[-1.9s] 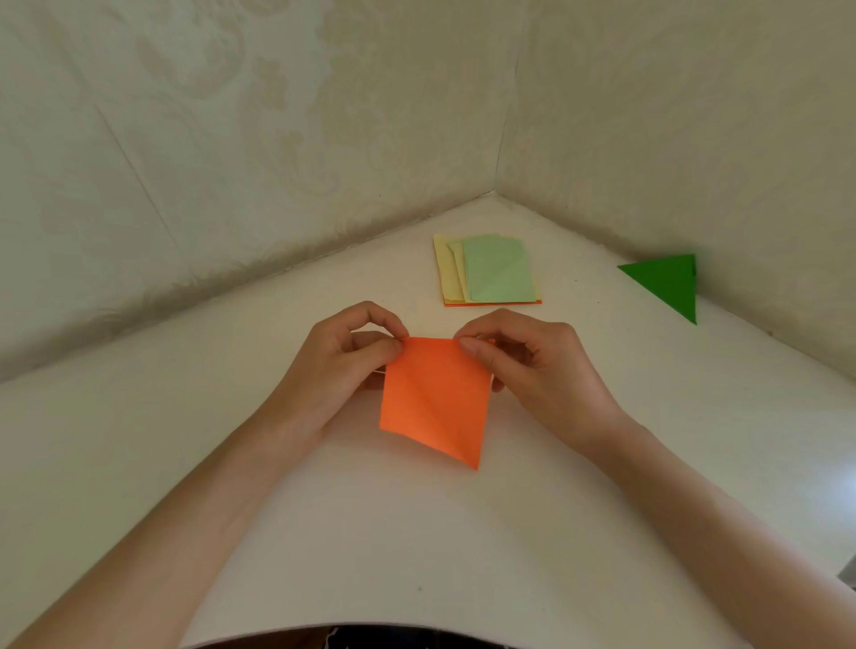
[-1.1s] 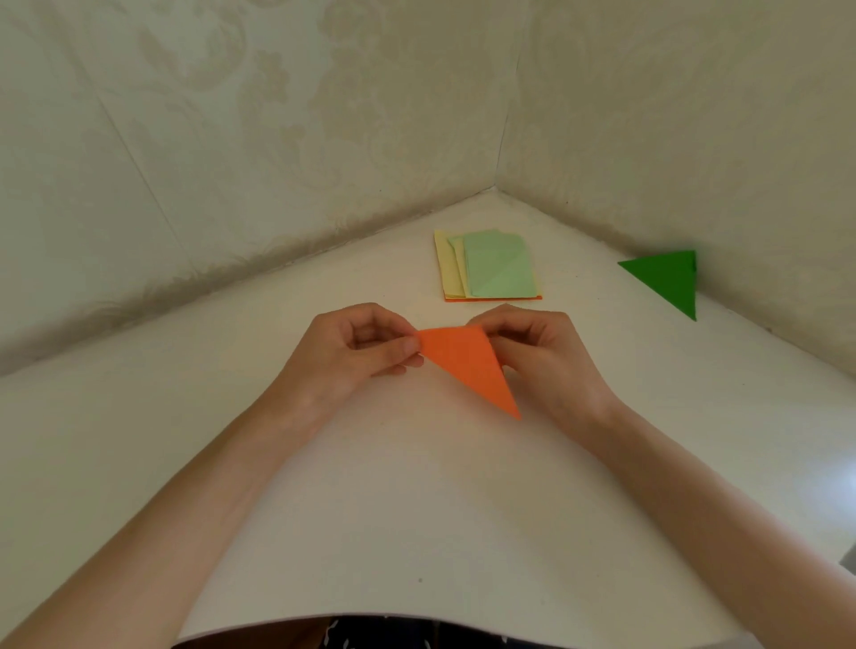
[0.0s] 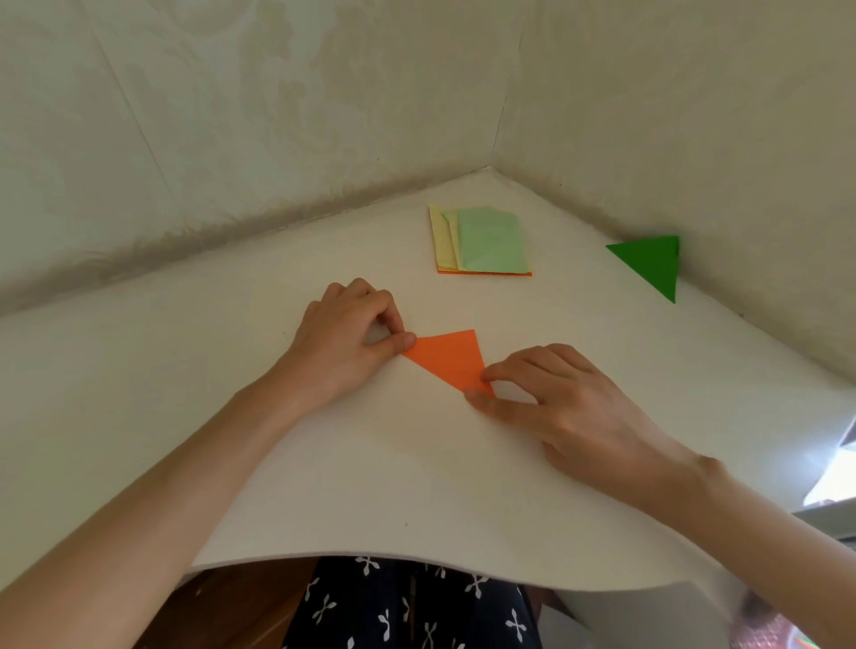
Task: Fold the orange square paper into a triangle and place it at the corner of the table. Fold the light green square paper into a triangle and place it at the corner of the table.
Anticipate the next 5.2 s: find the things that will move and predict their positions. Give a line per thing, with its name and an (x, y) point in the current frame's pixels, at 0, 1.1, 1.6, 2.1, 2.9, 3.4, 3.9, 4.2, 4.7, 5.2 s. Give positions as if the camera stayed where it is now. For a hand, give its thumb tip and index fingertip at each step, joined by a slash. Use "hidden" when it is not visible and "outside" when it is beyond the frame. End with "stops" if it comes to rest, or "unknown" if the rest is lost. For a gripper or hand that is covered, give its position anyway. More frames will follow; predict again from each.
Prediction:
orange square paper: (456, 359) (423, 340) (445, 348) (490, 299) (642, 264) stops
light green paper: (492, 241) (492, 241) (492, 241) (492, 241) (492, 241) (492, 241) (492, 241) (480, 239) (435, 266) (391, 278)
left hand: (415, 330)/(400, 330) (373, 373)/(387, 356) (402, 355)/(387, 367) (417, 312)/(414, 304) (428, 330)/(441, 319) (428, 334)/(434, 338) (427, 330)/(430, 339) (428, 327)/(429, 333) (413, 276)/(383, 234) (357, 262)/(364, 263)
right hand: (547, 390)/(476, 381) (461, 357)/(406, 334) (436, 349)/(449, 313) (519, 314)/(527, 312) (672, 276)/(697, 277) (673, 282)/(690, 269) (488, 270)/(488, 233) (499, 262)/(488, 261) (473, 241)/(479, 245) (449, 314)/(439, 242)

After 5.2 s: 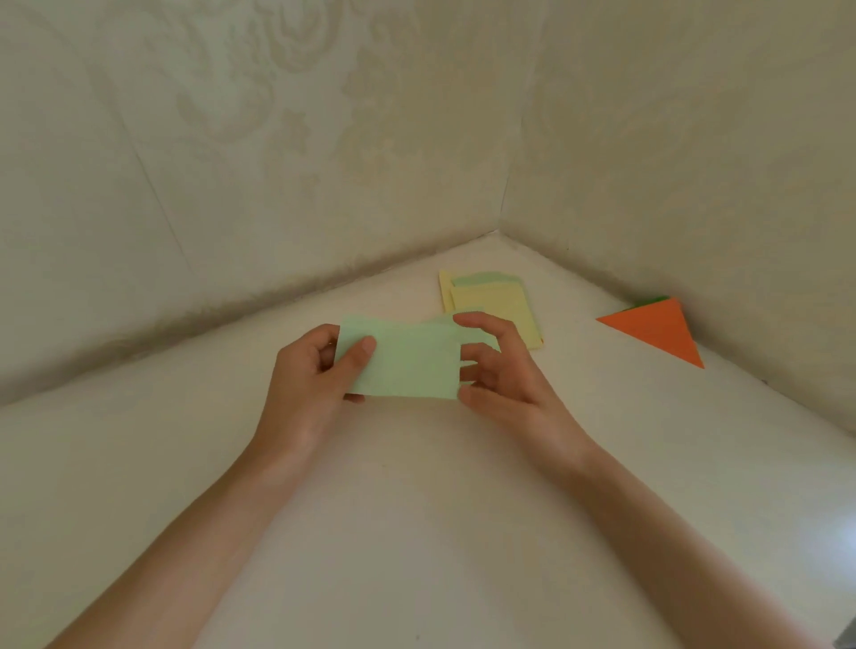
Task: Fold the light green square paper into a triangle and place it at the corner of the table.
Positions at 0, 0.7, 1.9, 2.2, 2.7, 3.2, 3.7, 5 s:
light green paper: (401, 359) (432, 375) (429, 377) (436, 349) (427, 377) (431, 410) (410, 409) (468, 407)
left hand: (368, 340)/(375, 340) (414, 354)/(422, 355) (430, 377)/(435, 369) (410, 358)/(404, 346) (413, 361)/(400, 341) (423, 370)/(437, 378) (410, 352)/(423, 374) (433, 380)/(430, 394)
right hand: (460, 394)/(449, 323) (455, 365)/(465, 372) (452, 368)/(456, 376) (475, 350)/(481, 361) (433, 381)/(428, 369) (441, 367)/(447, 352) (440, 383)/(428, 379) (455, 353)/(457, 366)

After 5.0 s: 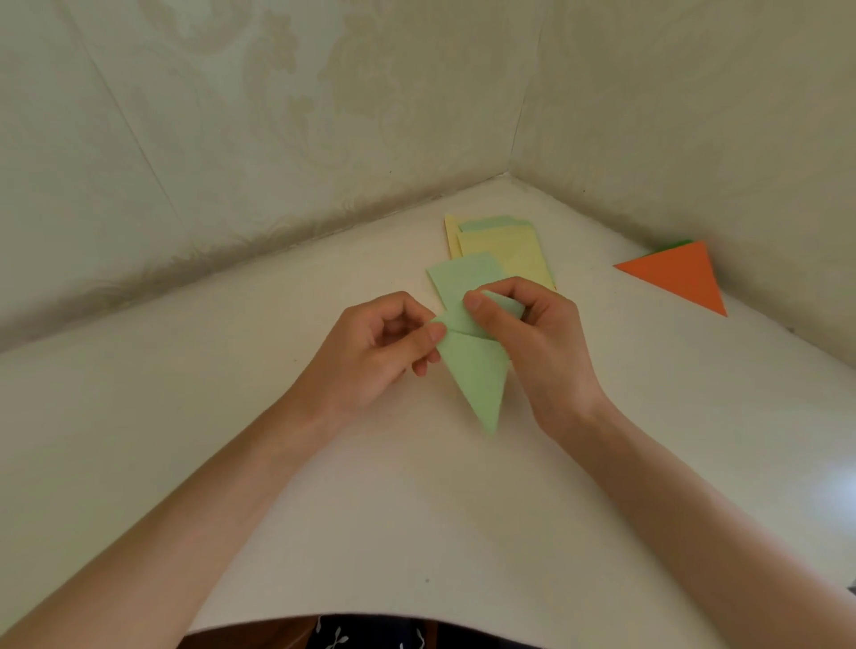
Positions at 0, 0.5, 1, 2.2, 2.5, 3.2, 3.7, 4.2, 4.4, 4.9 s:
light green paper: (479, 355) (456, 310) (475, 345) (446, 351) (462, 340) (463, 347) (471, 358) (469, 344) stops
left hand: (441, 327)/(438, 342) (417, 313)/(423, 304) (427, 322)/(425, 310) (433, 327)/(424, 289) (433, 344)/(434, 299) (426, 321)/(411, 312) (429, 349)/(432, 338) (418, 339)/(429, 332) (416, 336)/(427, 326) (413, 317)/(428, 329)
right hand: (464, 298)/(467, 312) (458, 324)/(450, 315) (483, 308)/(465, 326) (457, 316)/(449, 334) (479, 294)/(465, 311) (473, 299)/(460, 315) (464, 302)/(466, 330) (443, 346)/(441, 332) (457, 332)/(443, 325) (477, 318)/(443, 332)

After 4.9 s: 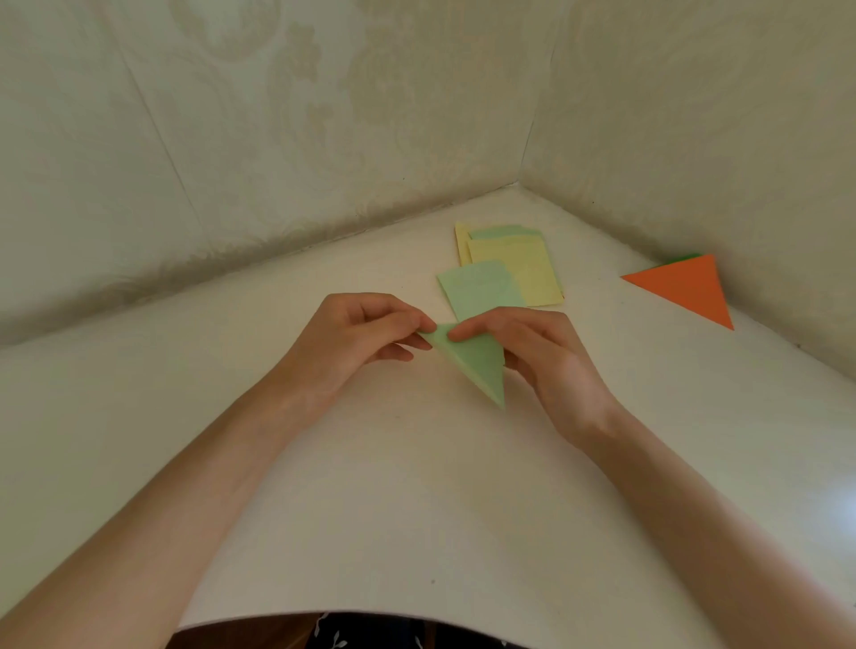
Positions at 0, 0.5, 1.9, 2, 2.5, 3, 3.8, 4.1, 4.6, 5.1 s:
light green paper: (475, 355) (476, 345) (482, 341) (482, 341) (486, 344) (465, 350) (448, 385) (461, 383) (469, 387) (459, 376)
left hand: (424, 321)/(439, 333) (447, 346)/(452, 328) (443, 325)/(446, 313) (443, 324)/(446, 312) (446, 335)/(460, 342) (444, 334)/(449, 342) (423, 337)/(435, 340) (415, 371)/(430, 365) (438, 367)/(441, 359) (405, 391)/(426, 380)
right hand: (488, 323)/(453, 336) (468, 330)/(477, 302) (476, 310)/(467, 319) (476, 310)/(467, 317) (481, 310)/(474, 311) (464, 326)/(456, 329) (467, 342)/(465, 361) (460, 356)/(471, 362) (501, 347)/(482, 309) (515, 400)/(447, 376)

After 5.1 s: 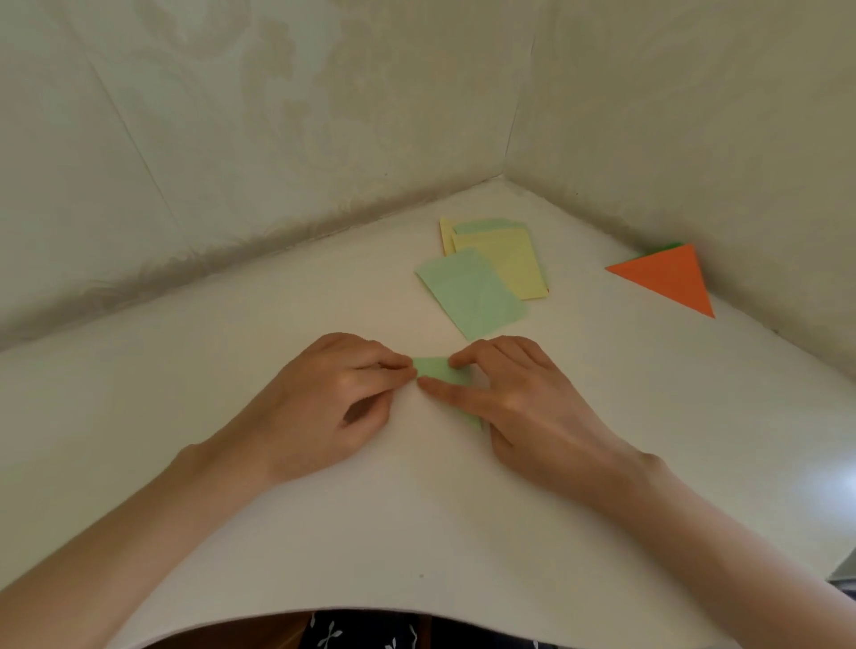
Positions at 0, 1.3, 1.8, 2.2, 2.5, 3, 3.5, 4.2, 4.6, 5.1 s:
light green paper: (444, 372) (430, 369) (438, 373) (428, 372) (602, 290) (630, 282) (645, 286) stops
light green paper: (471, 293) (471, 293) (471, 293) (471, 293) (471, 293) (471, 293) (430, 300) (433, 299) (444, 302) (355, 336)
left hand: (392, 388)/(413, 376) (373, 413)/(388, 380) (374, 414)/(391, 380) (377, 418)/(389, 375) (366, 397)/(384, 369) (367, 403)/(382, 379) (372, 363)/(387, 361) (368, 356)/(385, 347) (376, 352)/(382, 324) (345, 324)/(357, 305)
right hand: (500, 394)/(434, 371) (502, 395)/(445, 377) (487, 363)/(453, 345) (436, 361)/(443, 340) (621, 279)/(619, 265) (659, 271)/(661, 241) (424, 327)/(465, 286) (455, 320)/(470, 266) (491, 268)/(491, 273) (406, 365)/(392, 361)

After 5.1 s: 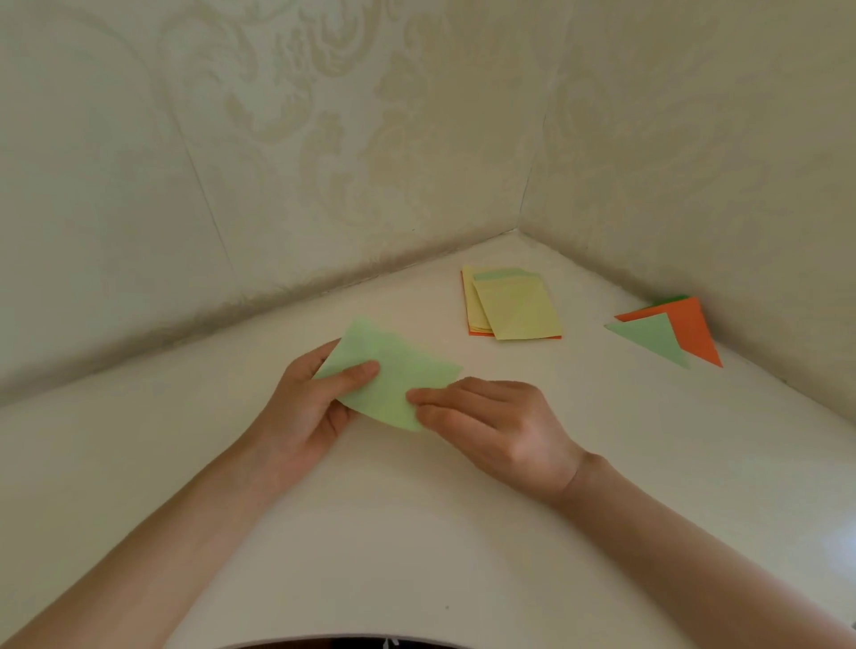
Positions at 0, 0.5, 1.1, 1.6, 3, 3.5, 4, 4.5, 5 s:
light green paper: (388, 376) (398, 367) (392, 400) (394, 420) (398, 394) (429, 453) (439, 457) (440, 456) (433, 430)
left hand: (378, 365)/(388, 348) (394, 373)/(410, 352) (418, 380)/(413, 373) (415, 387)/(418, 383) (390, 358)/(387, 360) (422, 412)/(419, 400) (429, 420)/(438, 411) (432, 420)/(436, 410) (441, 464)/(436, 432)
right hand: (431, 404)/(419, 400) (439, 366)/(443, 379) (429, 387)/(446, 398) (432, 381)/(442, 363) (424, 381)/(426, 428) (442, 381)/(446, 379) (489, 405)/(451, 400) (521, 489)/(470, 477) (438, 473)/(433, 427)

